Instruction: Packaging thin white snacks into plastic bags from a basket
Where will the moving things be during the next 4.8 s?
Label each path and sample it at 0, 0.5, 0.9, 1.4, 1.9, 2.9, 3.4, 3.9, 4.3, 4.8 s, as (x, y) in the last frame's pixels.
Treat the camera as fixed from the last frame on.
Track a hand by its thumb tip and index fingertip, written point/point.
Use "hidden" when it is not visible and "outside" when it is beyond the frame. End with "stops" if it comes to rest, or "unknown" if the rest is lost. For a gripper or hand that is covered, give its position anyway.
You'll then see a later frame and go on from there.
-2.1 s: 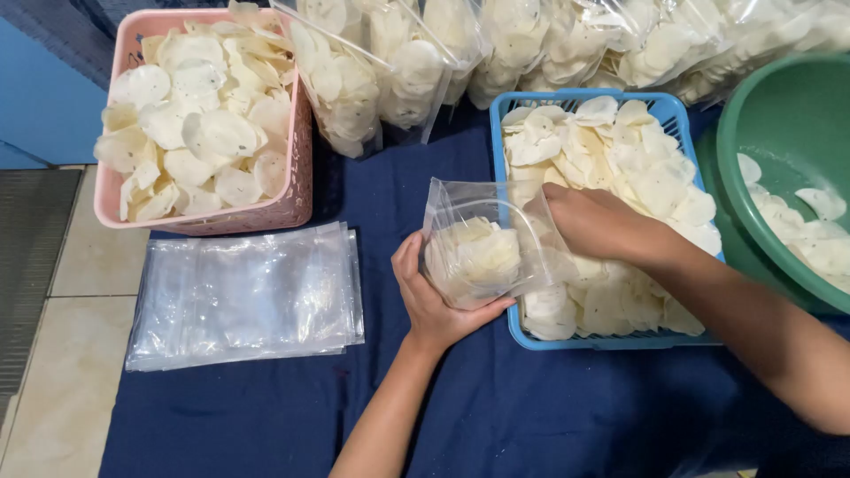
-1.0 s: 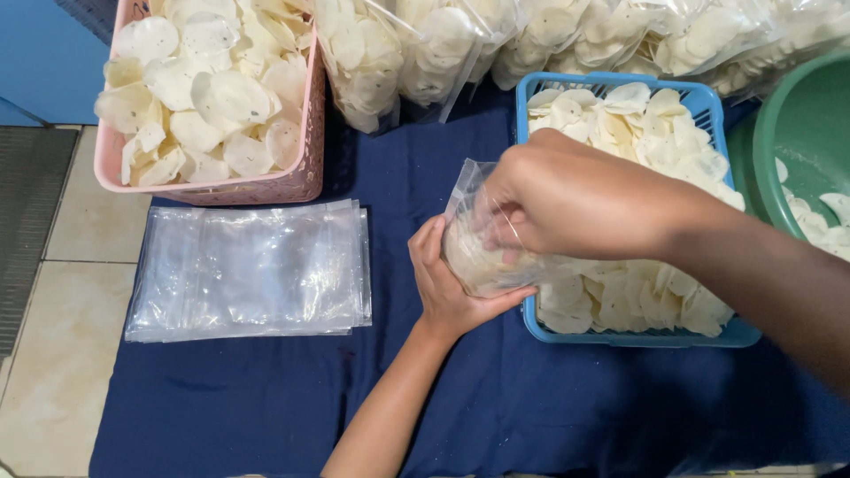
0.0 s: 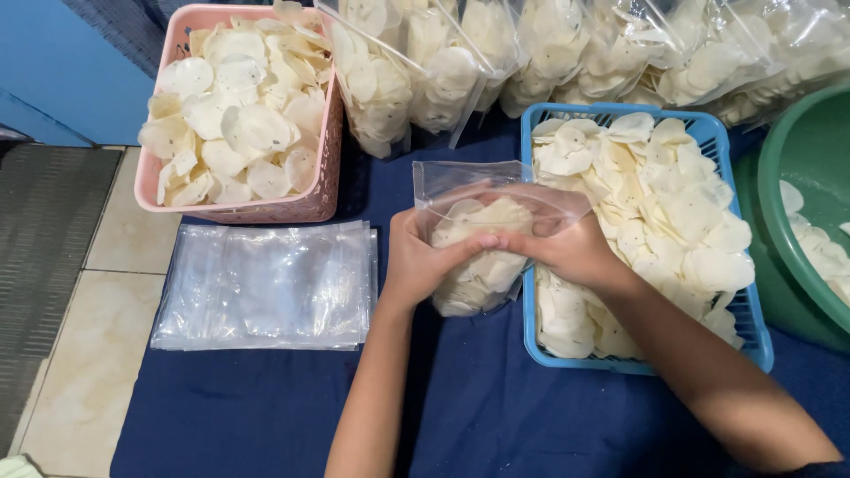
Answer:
clear zip bag filled with white chips: (481, 244) (484, 233) (491, 235) (481, 228) (483, 226) (489, 229) stops
left hand: (505, 245)/(488, 205) (510, 212)/(495, 203) (509, 208)/(502, 204) (487, 184)/(483, 188) (490, 184)/(485, 188) (502, 192)/(496, 188) (509, 206)/(507, 193) (515, 202)/(512, 195) (472, 187)/(474, 185) (499, 198)/(479, 198)
right hand: (485, 251)/(485, 199) (492, 213)/(501, 191) (516, 204)/(515, 205) (540, 187)/(542, 184) (547, 183)/(542, 182) (524, 193)/(524, 188) (515, 203)/(523, 197) stops

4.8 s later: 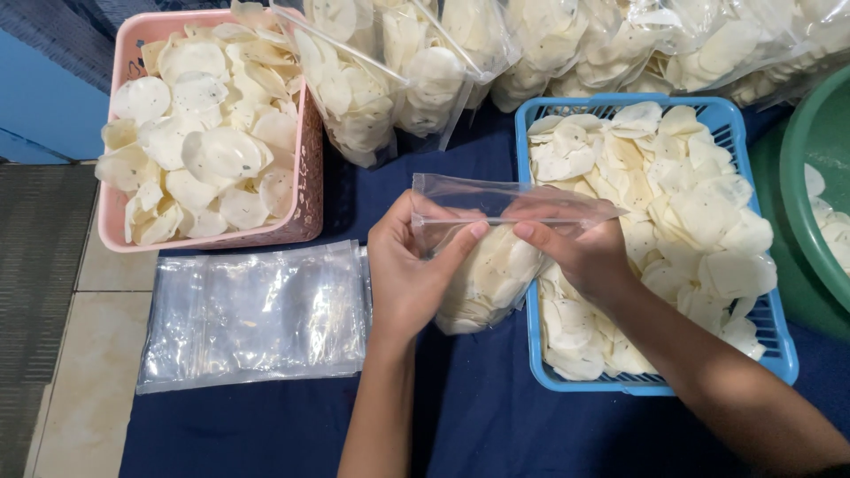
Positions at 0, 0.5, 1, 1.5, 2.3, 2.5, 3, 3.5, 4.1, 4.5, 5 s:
clear zip bag filled with white chips: (489, 255) (486, 259) (487, 264) (491, 262) (483, 266) (476, 267) (459, 116) (469, 118) (487, 125) stops
clear plastic zip bag: (255, 316) (255, 316) (255, 316) (255, 316) (255, 316) (255, 316) (255, 316) (255, 316) (255, 316) (284, 320) (433, 429)
left hand: (490, 227)/(467, 227) (478, 222)/(475, 231) (459, 218)/(478, 221) (446, 211)/(481, 232) (444, 202)/(450, 207) (395, 231)/(411, 223) (398, 253)/(406, 253) (411, 254)/(413, 257) (342, 303)/(326, 289) (377, 364)/(370, 339) (365, 421)/(371, 397)
right hand: (510, 229)/(513, 217) (509, 228)/(509, 217) (514, 227)/(509, 218) (520, 219)/(512, 211) (492, 293)/(487, 223) (498, 287)/(506, 223) (482, 121)/(495, 65) (502, 122)/(514, 66) (562, 313)/(550, 265) (531, 369)/(524, 346) (514, 406)/(540, 285)

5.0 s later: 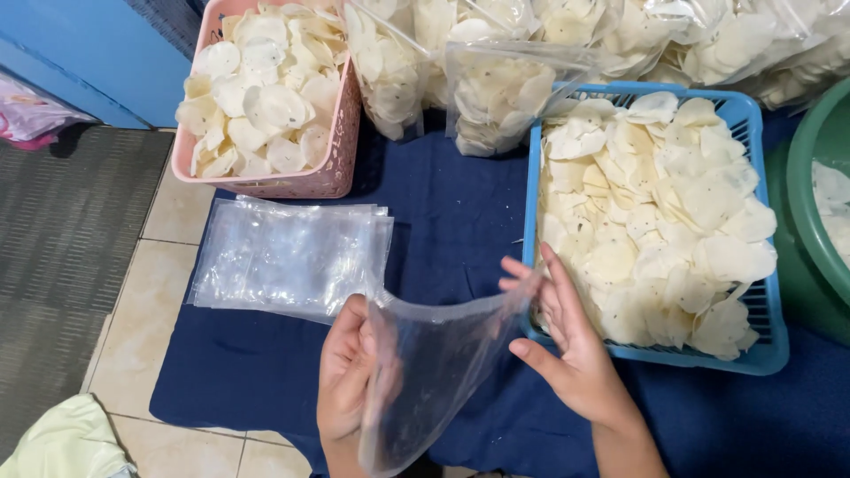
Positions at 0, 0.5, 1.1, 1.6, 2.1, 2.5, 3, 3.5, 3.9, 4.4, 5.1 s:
clear plastic zip bag: (432, 365) (507, 264) (546, 276) (552, 279) (510, 259) (516, 222) (733, 331) (636, 421) (599, 405) (593, 408) (548, 338)
left hand: (372, 334)/(379, 319) (481, 348)/(459, 313) (558, 391)/(549, 328) (542, 374)/(551, 331) (513, 360)/(520, 300) (577, 324)/(577, 287) (672, 453)/(684, 445) (560, 353)/(555, 347) outside/(498, 306) (599, 409)/(523, 309) (637, 419)/(656, 332)
right hand: (505, 345)/(543, 243) (571, 340)/(577, 338) (605, 349)/(582, 353) (575, 361)/(562, 364) (586, 340)/(609, 392) (586, 347)/(573, 290) (768, 288)/(752, 191) (615, 408)/(561, 336) (555, 435)/(586, 319) (565, 397)/(536, 326) (627, 406)/(597, 366)

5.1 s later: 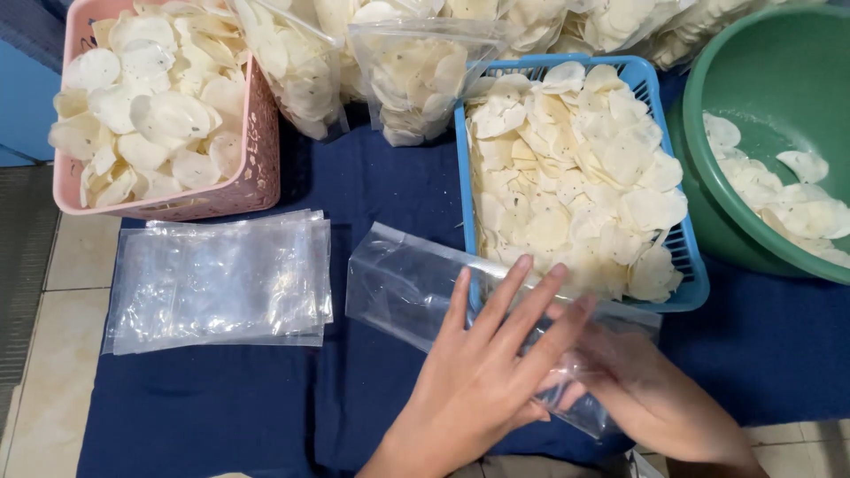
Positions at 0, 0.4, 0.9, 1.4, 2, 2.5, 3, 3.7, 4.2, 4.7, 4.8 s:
clear plastic zip bag: (491, 319) (464, 249) (451, 222) (449, 217) (444, 218) stops
thin white oval chip: hidden hidden hidden hidden (545, 217) (541, 192) hidden hidden hidden hidden hidden
thin white oval chip: hidden hidden hidden hidden hidden hidden (574, 183) (606, 148) hidden hidden hidden
thin white oval chip: hidden hidden hidden hidden hidden hidden hidden hidden (538, 236) (591, 157) (604, 151)
left hand: (583, 380)/(586, 294) (524, 300)/(444, 192) (492, 271)/(395, 188) (501, 276)/(415, 188) (490, 262)/(411, 193) (492, 273)/(421, 193) (492, 268)/(421, 193) stops
right hand: (574, 368)/(543, 337) (654, 222)/(630, 204) (525, 213)/(512, 157) (620, 153)/(610, 155) (530, 225)/(531, 203) (561, 197)/(556, 170) (553, 188)/(548, 177) (633, 151)/(639, 118) (538, 258)/(522, 233) (618, 159)/(632, 125) (638, 152)/(656, 119)

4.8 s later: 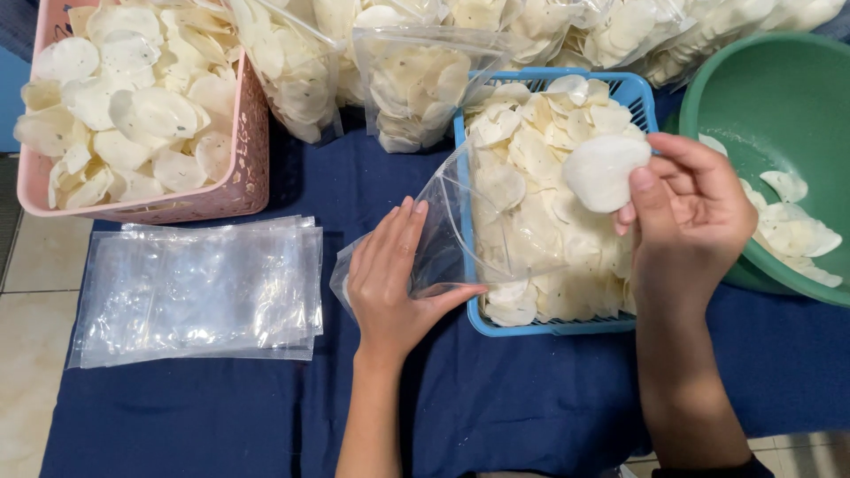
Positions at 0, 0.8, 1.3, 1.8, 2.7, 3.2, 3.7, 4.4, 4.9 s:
thin white oval chip: hidden hidden hidden hidden (547, 229) (475, 231) hidden hidden hidden
thin white oval chip: hidden hidden hidden hidden hidden hidden (536, 184) (537, 166) hidden
right hand: (638, 174)/(656, 143) (548, 227)/(541, 216) (573, 195)/(563, 177) (546, 247)/(535, 245) (539, 238)/(537, 235) (586, 175)/(577, 169) (520, 186)/(521, 180) (523, 172)/(513, 158) (519, 206)/(503, 189)

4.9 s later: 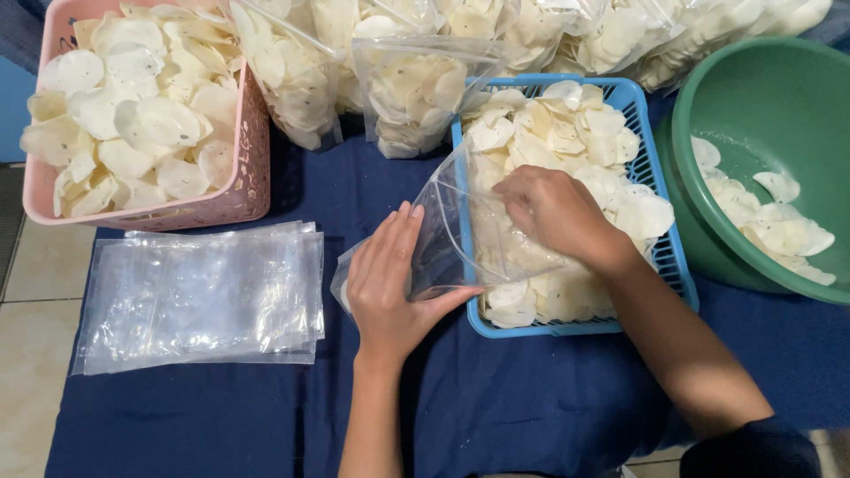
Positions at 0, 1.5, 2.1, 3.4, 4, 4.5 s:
right hand: (515, 207)/(499, 190) (587, 160)/(604, 151) (506, 243)/(496, 230) (544, 195)/(542, 183) (529, 230)/(529, 212) (550, 204)/(545, 188)

